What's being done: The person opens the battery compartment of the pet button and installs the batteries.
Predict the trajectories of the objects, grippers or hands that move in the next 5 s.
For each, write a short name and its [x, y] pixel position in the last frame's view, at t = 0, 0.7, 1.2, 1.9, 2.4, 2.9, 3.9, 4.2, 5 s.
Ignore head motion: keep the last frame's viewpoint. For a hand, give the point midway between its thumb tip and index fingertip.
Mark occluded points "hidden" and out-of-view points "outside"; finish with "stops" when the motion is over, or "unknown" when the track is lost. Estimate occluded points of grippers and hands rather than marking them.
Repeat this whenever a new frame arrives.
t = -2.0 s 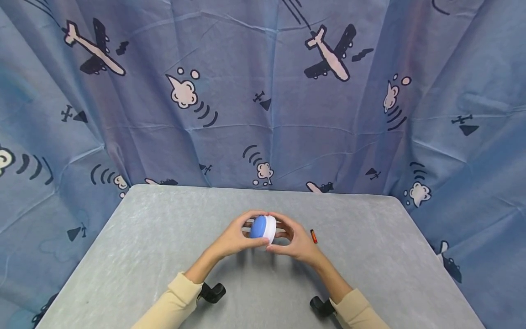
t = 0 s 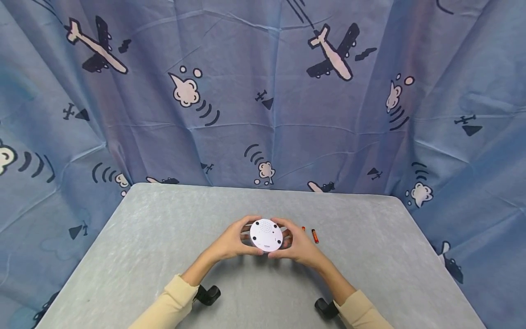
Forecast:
white battery compartment cover: [267, 242] [260, 243] [261, 242] [261, 241] [261, 241] [263, 241] [265, 234] [268, 236] [275, 236]

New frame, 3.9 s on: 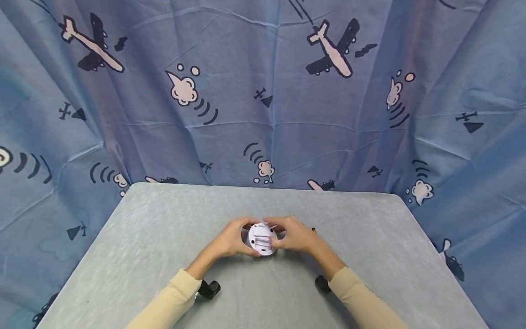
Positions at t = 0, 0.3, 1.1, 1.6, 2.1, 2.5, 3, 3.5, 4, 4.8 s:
white battery compartment cover: [265, 233] [268, 235] [275, 235] [290, 239] [301, 246] [304, 252] [303, 260] stops
right hand: [275, 231] [274, 233] [284, 236] [299, 241] [311, 248] [314, 253] [317, 256] [316, 238] [310, 234] [311, 232]

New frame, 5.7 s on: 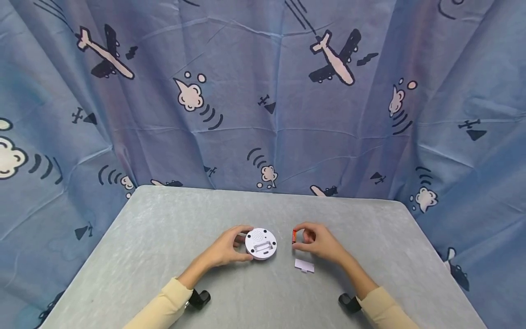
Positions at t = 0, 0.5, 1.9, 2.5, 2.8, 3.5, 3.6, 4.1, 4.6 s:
orange and black battery: [294, 237] [280, 238] [268, 239] [268, 232] [268, 233] stops
right hand: [302, 239] [287, 240] [276, 242] [278, 233] [277, 233] [276, 234] [276, 236] stops

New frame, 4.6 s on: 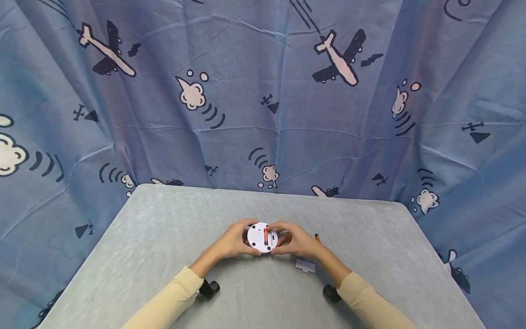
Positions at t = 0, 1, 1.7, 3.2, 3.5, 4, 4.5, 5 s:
orange and black battery: [318, 239] hidden [318, 240] [292, 233] [284, 234] [272, 236] [268, 235] [268, 234]
right hand: [278, 240] [305, 232] [325, 239] [301, 235] [292, 235] [280, 237] [278, 238] [277, 232]

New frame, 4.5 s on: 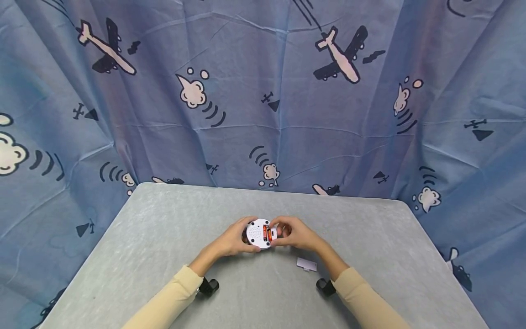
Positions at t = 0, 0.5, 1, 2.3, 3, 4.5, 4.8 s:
white battery compartment cover: [307, 264] [307, 264] [307, 264] [307, 264] [307, 264] [303, 250] [296, 241]
right hand: [279, 236] [278, 231] [278, 231] [307, 238] [318, 263] [316, 253] [308, 244]

